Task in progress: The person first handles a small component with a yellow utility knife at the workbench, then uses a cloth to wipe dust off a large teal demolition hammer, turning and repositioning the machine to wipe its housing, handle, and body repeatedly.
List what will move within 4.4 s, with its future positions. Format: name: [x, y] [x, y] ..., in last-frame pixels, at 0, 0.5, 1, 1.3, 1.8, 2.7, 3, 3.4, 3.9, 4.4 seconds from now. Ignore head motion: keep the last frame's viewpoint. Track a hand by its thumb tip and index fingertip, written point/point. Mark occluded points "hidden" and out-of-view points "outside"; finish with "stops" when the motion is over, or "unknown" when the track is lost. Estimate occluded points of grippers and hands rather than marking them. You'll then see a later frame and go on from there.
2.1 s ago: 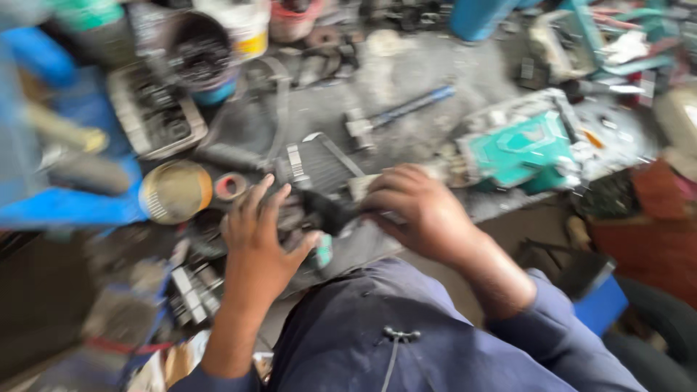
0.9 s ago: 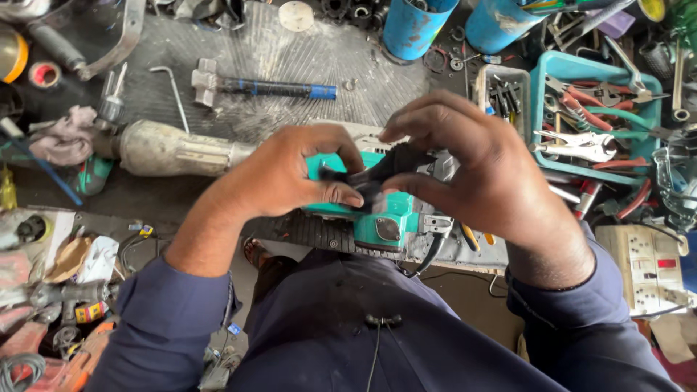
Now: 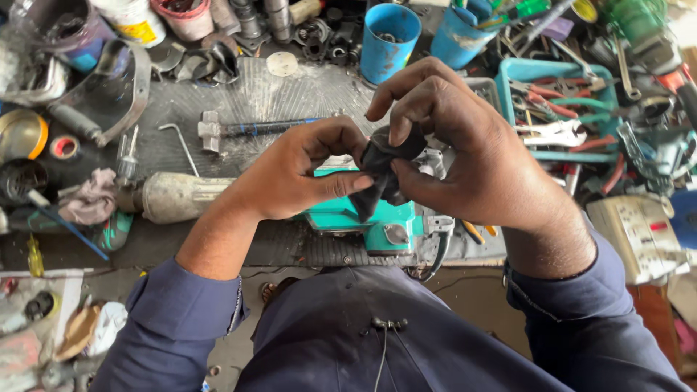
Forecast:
dark grey striped cloth: [381, 169] [325, 205] [368, 161] [367, 184] [323, 193] [357, 170] [338, 191] [329, 176] [362, 208] [399, 217]
large teal demolition hammer: [327, 207] [327, 207] [327, 207] [327, 207] [332, 205] [330, 210] [329, 210] [334, 203] [327, 224] [330, 234]
left hand: [369, 188]/[367, 163] [314, 220]/[316, 188] [333, 204]/[333, 195] [358, 224]/[359, 212] [341, 216]/[335, 179] [367, 165]/[366, 137] [342, 215]/[352, 178] [343, 172]/[332, 143] [378, 211]/[351, 164] [406, 216]/[389, 168]
right hand: [394, 166]/[394, 134] [353, 192]/[360, 158] [413, 197]/[409, 172] [441, 194]/[446, 177] [426, 179]/[442, 156] [427, 176]/[434, 158] [424, 177]/[422, 182] [438, 197]/[444, 172] [443, 233]/[445, 210] [435, 237]/[439, 213]

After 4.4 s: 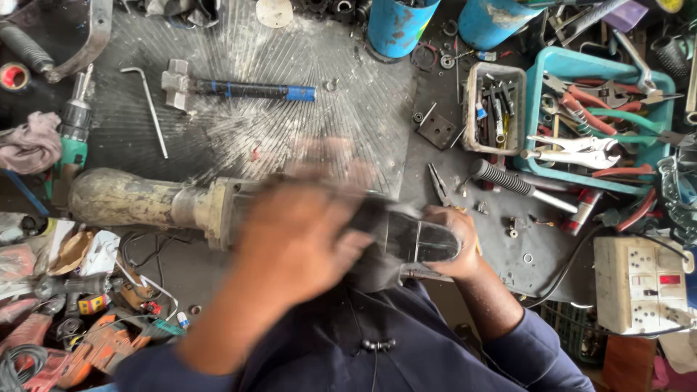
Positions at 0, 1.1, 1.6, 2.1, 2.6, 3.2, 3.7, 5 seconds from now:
dark grey striped cloth: [354, 234] [342, 251] [358, 209] [365, 204] [273, 204] [294, 241] [276, 207] [325, 245]
large teal demolition hammer: [294, 223] [282, 220] [292, 224] [288, 223] [285, 207] [294, 228] [285, 224] [292, 218]
left hand: [362, 234]/[354, 173] [349, 277]/[372, 241] [447, 259]/[426, 176] [402, 197]/[359, 219] [260, 205]/[251, 159] [326, 249]/[295, 195] [304, 203]/[265, 150] [375, 241]/[329, 202]
right hand: [407, 250]/[416, 224] [409, 257]/[421, 230] [424, 258]/[430, 232] [426, 257]/[434, 223] [427, 228]/[430, 213] [410, 269]/[406, 264] [406, 271]/[403, 263] [403, 271]/[397, 263]

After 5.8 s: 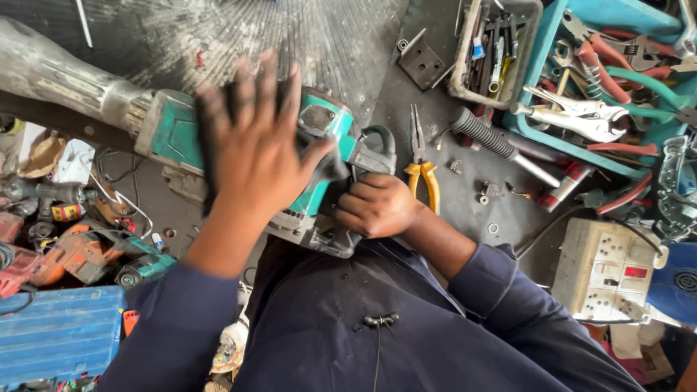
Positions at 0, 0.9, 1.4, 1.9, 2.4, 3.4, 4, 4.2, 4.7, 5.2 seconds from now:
dark grey striped cloth: [261, 147] [274, 175] [310, 158] [284, 164] [252, 176] [136, 116] [193, 113] [181, 122] [177, 119] [154, 120]
large teal demolition hammer: [240, 147] [229, 144] [235, 147] [235, 147] [229, 145] [177, 129] [187, 147] [187, 142] [195, 142] [188, 141]
left hand: [332, 135]/[284, 59] [336, 215]/[285, 137] [385, 165]/[359, 108] [327, 179]/[267, 110] [294, 186]/[244, 122] [196, 164]/[147, 116] [252, 138]/[245, 110] [205, 207]/[215, 158] [236, 225]/[224, 131] [197, 187]/[170, 121]
right hand: [350, 217]/[344, 209] [350, 218]/[347, 211] [389, 216]/[401, 203] [429, 237]/[442, 224] [400, 149]/[360, 171] [428, 208]/[418, 147] [408, 229]/[389, 167] [412, 233]/[401, 170] [410, 224]/[396, 170] [430, 234]/[410, 171]

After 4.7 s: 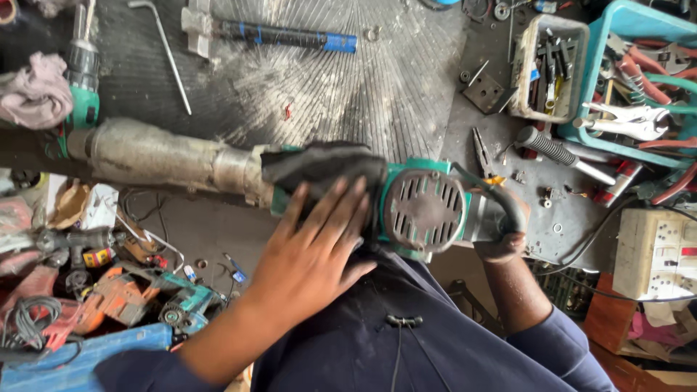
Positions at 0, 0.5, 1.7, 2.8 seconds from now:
dark grey striped cloth: [323, 176] [287, 176] [406, 182] [372, 152]
large teal demolition hammer: [321, 191] [316, 191] [333, 186] [339, 188]
left hand: [382, 262]/[372, 183] [329, 231]/[301, 176] [443, 253]/[435, 190] [394, 185]/[395, 155]
right hand: [517, 238]/[477, 188] [534, 245]/[492, 188] [432, 276]/[427, 240] [441, 267]/[430, 225]

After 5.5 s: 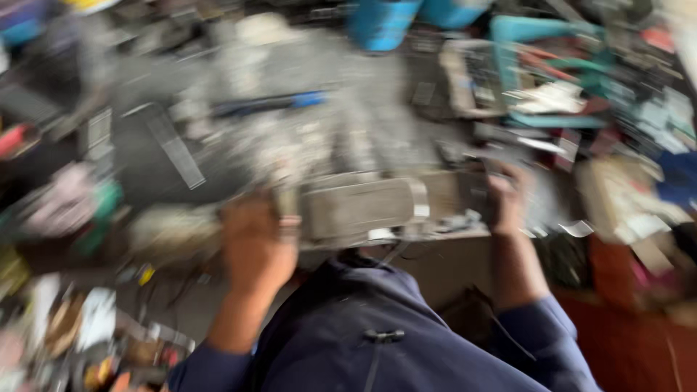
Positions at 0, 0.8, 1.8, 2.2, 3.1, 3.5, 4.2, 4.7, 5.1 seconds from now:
dark grey striped cloth: [259, 207] [183, 222] [172, 219] [186, 241] [167, 235] [176, 239] [205, 238] [289, 225] [276, 210]
large teal demolition hammer: [343, 212] [355, 213] [345, 222] [353, 226] [370, 203] [371, 205] [370, 205] [366, 207] [358, 199]
left hand: [270, 226]/[254, 205] [211, 259]/[202, 225] [206, 223]/[188, 208] [200, 231]/[196, 208] [188, 225]/[176, 215] [203, 235]/[190, 211] [224, 242]/[213, 220] [326, 257]/[298, 209] [306, 223]/[284, 187]
right hand: [486, 177]/[487, 163] [499, 174]/[475, 162] [489, 177]/[447, 199] [493, 202]/[469, 194] [443, 153]/[455, 142] [443, 152]/[455, 139] [445, 153]/[453, 144] [444, 152]/[451, 145] [442, 151]/[447, 140]

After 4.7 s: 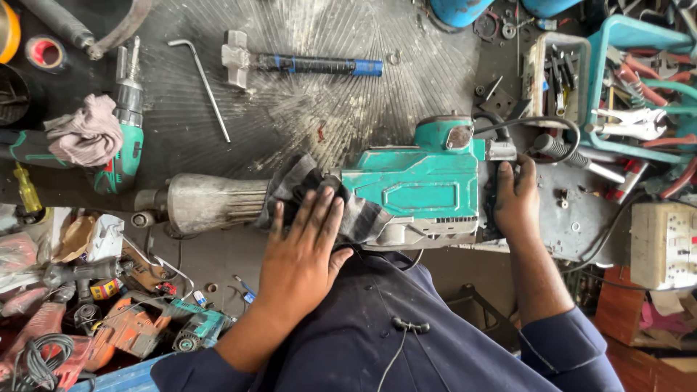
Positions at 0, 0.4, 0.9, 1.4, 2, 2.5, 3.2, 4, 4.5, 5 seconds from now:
dark grey striped cloth: [321, 205] [310, 183] [254, 236] [167, 172] [38, 80] [38, 80] [38, 80] [38, 80] [38, 80] hidden
large teal demolition hammer: [397, 196] [392, 186] [378, 180] [381, 172] [391, 195] stops
pale pink rag: [84, 132] [84, 132] [84, 132] [84, 132] [148, 208] [289, 297] [335, 283] [410, 287] [458, 318] [433, 300]
left hand: [355, 248]/[337, 193] [342, 209]/[327, 166] [259, 269]/[268, 243] unknown
right hand: [503, 160]/[512, 153] [501, 158]/[509, 146] [498, 158]/[497, 148] [501, 154]/[501, 146] [426, 262]/[440, 239] [289, 337]/[294, 322] [356, 252]/[350, 247] [400, 333]/[390, 318] [489, 379]/[475, 336] [469, 313]/[464, 297]

